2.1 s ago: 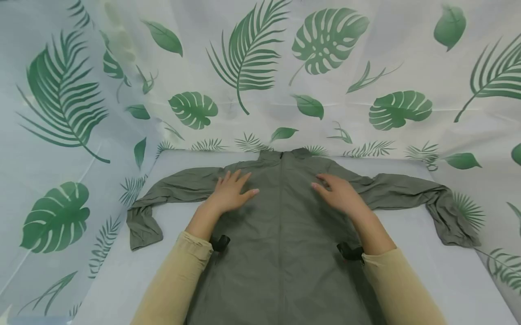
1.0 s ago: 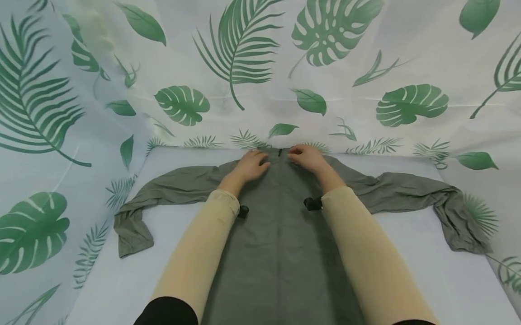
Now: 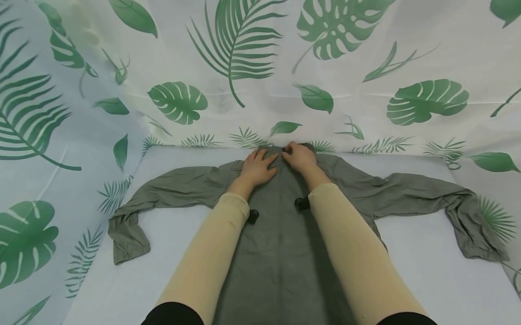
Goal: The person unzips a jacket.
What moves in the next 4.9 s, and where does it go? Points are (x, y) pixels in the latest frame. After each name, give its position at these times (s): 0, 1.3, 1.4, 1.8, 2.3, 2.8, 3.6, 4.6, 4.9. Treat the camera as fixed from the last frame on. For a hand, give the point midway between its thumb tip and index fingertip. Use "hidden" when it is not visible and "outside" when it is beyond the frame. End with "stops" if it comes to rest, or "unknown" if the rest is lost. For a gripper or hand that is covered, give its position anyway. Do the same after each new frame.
right hand: (293, 152) (294, 150) (294, 150) (294, 153) (296, 154) (294, 158) (295, 160) (294, 163) (294, 165)

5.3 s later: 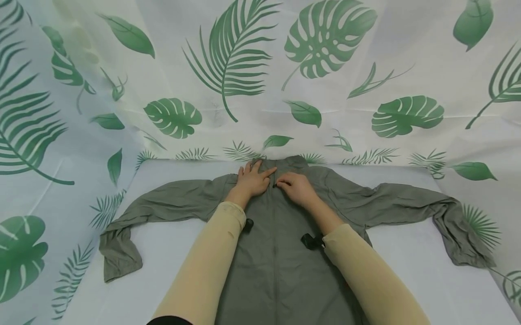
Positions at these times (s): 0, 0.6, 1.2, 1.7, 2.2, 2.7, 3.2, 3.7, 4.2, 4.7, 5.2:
left hand: (280, 171) (282, 172) (283, 187) (282, 187) unknown
right hand: (285, 184) (287, 190) (286, 190) (286, 191) (286, 194) (287, 202) (287, 209) (288, 217) stops

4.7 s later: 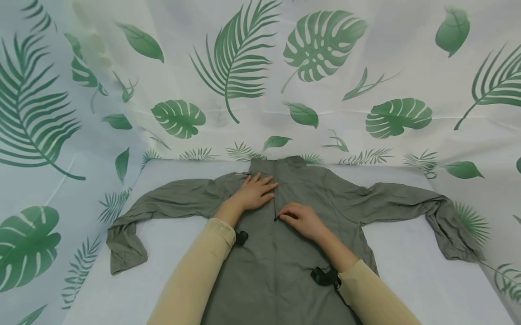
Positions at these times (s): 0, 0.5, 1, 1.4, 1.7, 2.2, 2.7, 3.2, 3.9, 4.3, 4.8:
left hand: (285, 189) (283, 210) (282, 213) unknown
right hand: (288, 215) (288, 216) (288, 217) (287, 219) (287, 224) (288, 233) (289, 241) (289, 247) (289, 243) (289, 244) (289, 248)

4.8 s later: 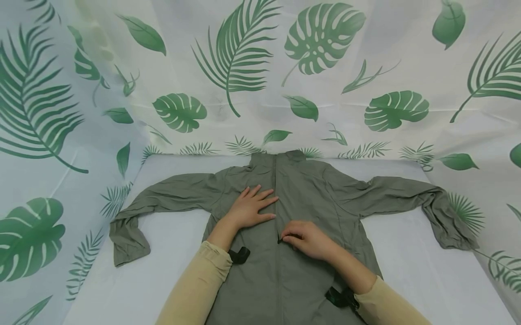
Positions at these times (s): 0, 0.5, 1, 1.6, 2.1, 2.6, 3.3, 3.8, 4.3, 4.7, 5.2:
right hand: (290, 239) (291, 249) (293, 242) (294, 237) (294, 237) (293, 237) (294, 238) (292, 239) (294, 249) (294, 259) (294, 264)

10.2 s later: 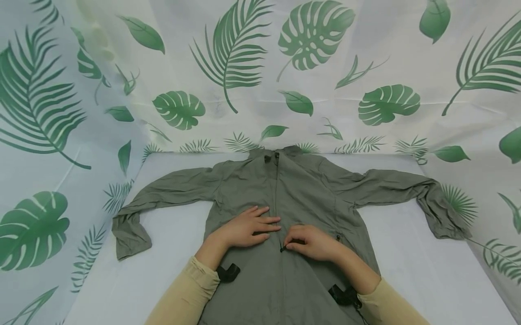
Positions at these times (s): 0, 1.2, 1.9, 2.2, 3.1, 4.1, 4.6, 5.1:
right hand: (294, 247) (296, 268) (293, 272) (293, 272) (295, 248) (294, 248) (295, 255) (296, 270)

